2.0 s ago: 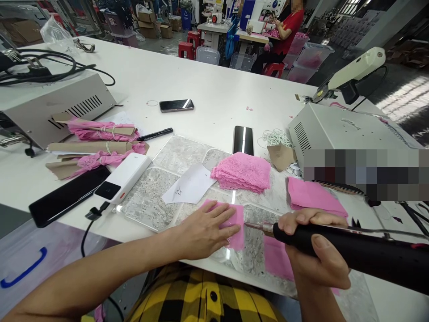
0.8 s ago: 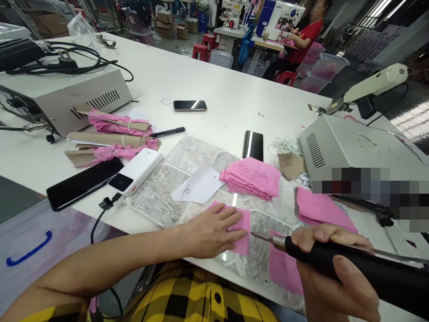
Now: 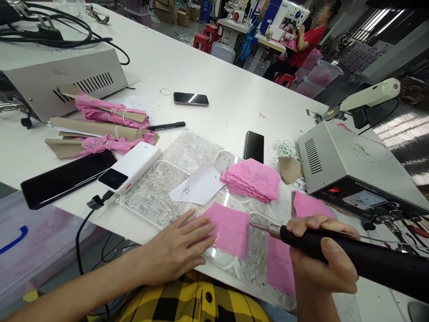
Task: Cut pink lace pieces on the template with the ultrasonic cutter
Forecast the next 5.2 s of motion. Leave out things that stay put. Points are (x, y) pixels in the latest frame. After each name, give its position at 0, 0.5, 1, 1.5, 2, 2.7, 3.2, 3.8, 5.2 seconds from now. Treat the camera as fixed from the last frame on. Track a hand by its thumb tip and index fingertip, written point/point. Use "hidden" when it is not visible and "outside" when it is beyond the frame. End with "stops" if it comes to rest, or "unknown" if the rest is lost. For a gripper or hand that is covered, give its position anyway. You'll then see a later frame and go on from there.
black handheld ultrasonic cutter: (352, 255) (343, 248) (331, 237) (319, 229) (306, 222) (288, 213) (278, 216) (265, 222) (276, 231)
left hand: (205, 259)/(218, 240) (200, 259)/(215, 240) (197, 257)/(211, 238) (197, 260)/(210, 238) (195, 263)/(205, 238) (187, 267)/(200, 242) (184, 269)/(196, 244) (182, 272)/(193, 247) (169, 260)/(180, 247)
right hand: (324, 243)/(325, 232) (318, 239)/(320, 231) (298, 223)/(303, 213) (292, 218)/(297, 211) (277, 212)/(282, 206) (259, 201)/(267, 199) (256, 209)/(262, 203) (251, 213)/(255, 208) (282, 230)/(283, 218)

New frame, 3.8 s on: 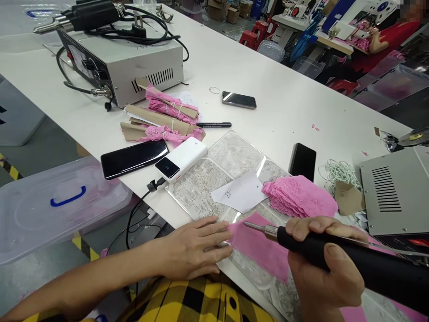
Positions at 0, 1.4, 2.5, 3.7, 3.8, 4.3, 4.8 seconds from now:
black handheld ultrasonic cutter: (349, 260) (352, 272) outside outside outside outside outside
left hand: (221, 273)/(232, 251) (212, 258)/(224, 248) (322, 313)/(325, 301) (323, 313)/(331, 295) (325, 313)/(332, 296) (323, 313)/(331, 295) (321, 309)/(330, 295)
right hand: (325, 242)/(329, 238) (362, 275)/(366, 261) outside outside outside outside outside

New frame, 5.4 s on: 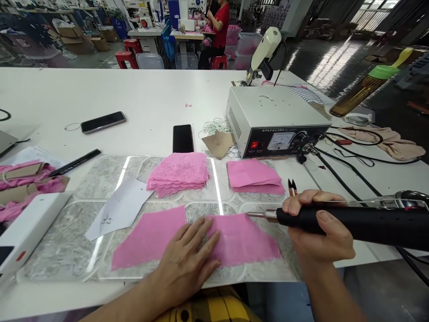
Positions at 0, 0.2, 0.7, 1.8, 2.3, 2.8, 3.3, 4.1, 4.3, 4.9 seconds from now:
black handheld ultrasonic cutter: (352, 224) (351, 222) (351, 227) (344, 223) (368, 233) (422, 279) outside (392, 267) (390, 268) (381, 260)
left hand: (216, 256)/(220, 233) (216, 257)/(220, 233) (243, 258)/(248, 239) (250, 260)/(252, 234) (250, 260)/(252, 235) (248, 257)/(254, 235) (248, 257)/(254, 235) (250, 259)/(254, 235) stops
right hand: (317, 214)/(317, 204) (312, 212)/(312, 203) (327, 220)/(327, 208) (311, 215)/(314, 206) (341, 223)/(342, 213) (397, 265)/(388, 251) (395, 267)/(393, 253) (371, 258)/(371, 248) (364, 253)/(369, 245) (356, 251)/(356, 239)

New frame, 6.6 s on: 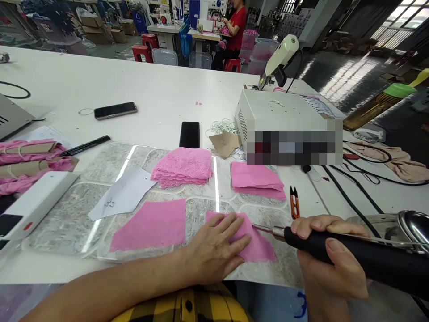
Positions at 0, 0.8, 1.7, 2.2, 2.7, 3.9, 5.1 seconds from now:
black handheld ultrasonic cutter: (355, 254) (338, 243) (310, 228) (297, 226) (287, 236) (275, 237) (376, 276)
left hand: (247, 260)/(251, 235) (225, 251)/(227, 227) (210, 255)/(212, 231) (207, 261)/(211, 233) (192, 284)/(201, 264) (197, 293)/(206, 266) (239, 238)/(242, 243)
right hand: (327, 240)/(332, 236) (323, 239)/(325, 229) (287, 220)/(292, 216) (266, 216)/(271, 208) (270, 230)/(273, 224) (254, 233)/(256, 223) (398, 283)/(396, 274)

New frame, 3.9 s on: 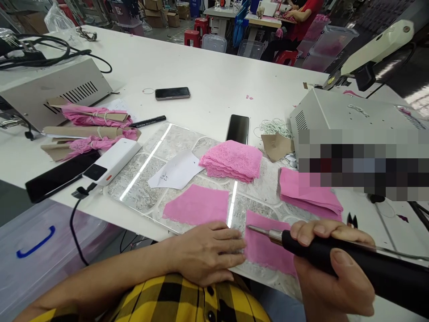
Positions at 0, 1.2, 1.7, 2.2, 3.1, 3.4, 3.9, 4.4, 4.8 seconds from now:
black handheld ultrasonic cutter: (352, 262) outside (408, 319) (343, 285) hidden hidden hidden hidden hidden
pink lace piece: (198, 206) (198, 206) (198, 206) (198, 206) (187, 216) (186, 217) (180, 191) (168, 166) (169, 169)
pink lace piece: (268, 246) (275, 247) (274, 240) (211, 204) (209, 210) (206, 211) (200, 186) (180, 165) (178, 168)
white paper template: (176, 170) (176, 170) (176, 170) (176, 170) (176, 170) (176, 170) (176, 170) (176, 170) (175, 184)
left hand: (239, 280)/(245, 259) (284, 244)/(285, 251) (313, 255)/(313, 258) (188, 204)/(197, 207) (166, 212)/(173, 216) (164, 220)/(170, 217) (161, 169)/(165, 172) (152, 179)/(158, 182) (165, 191)/(163, 186)
right hand: (333, 250)/(336, 241) outside unknown

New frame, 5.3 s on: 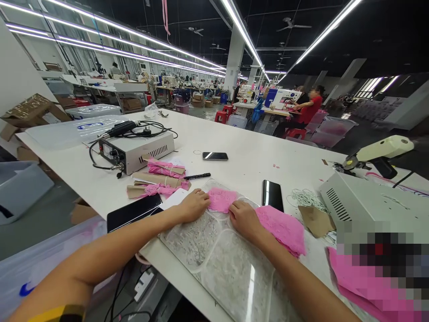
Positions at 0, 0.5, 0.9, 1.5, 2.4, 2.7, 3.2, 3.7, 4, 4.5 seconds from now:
sheer pink lace piece: hidden hidden (267, 218) (274, 215) (279, 217) (282, 220) (284, 214) (262, 233) (239, 263) (245, 264)
left hand: (207, 207)/(205, 209) (212, 203)/(208, 204) (245, 214)/(248, 214) (265, 208)/(261, 212) (268, 201)/(264, 199) (271, 203)/(269, 204) (271, 196)/(269, 199) (236, 231)/(233, 234) (219, 262)/(217, 266) (229, 278)/(239, 260)
right hand: (227, 214)/(228, 212) (230, 213)/(229, 211) (274, 228)/(273, 228) (274, 226)/(274, 224) (296, 227)/(288, 226) (294, 231)/(288, 231) (314, 226)/(309, 225) (289, 262)/(281, 261) (270, 281)/(260, 278) (265, 241)/(257, 242)

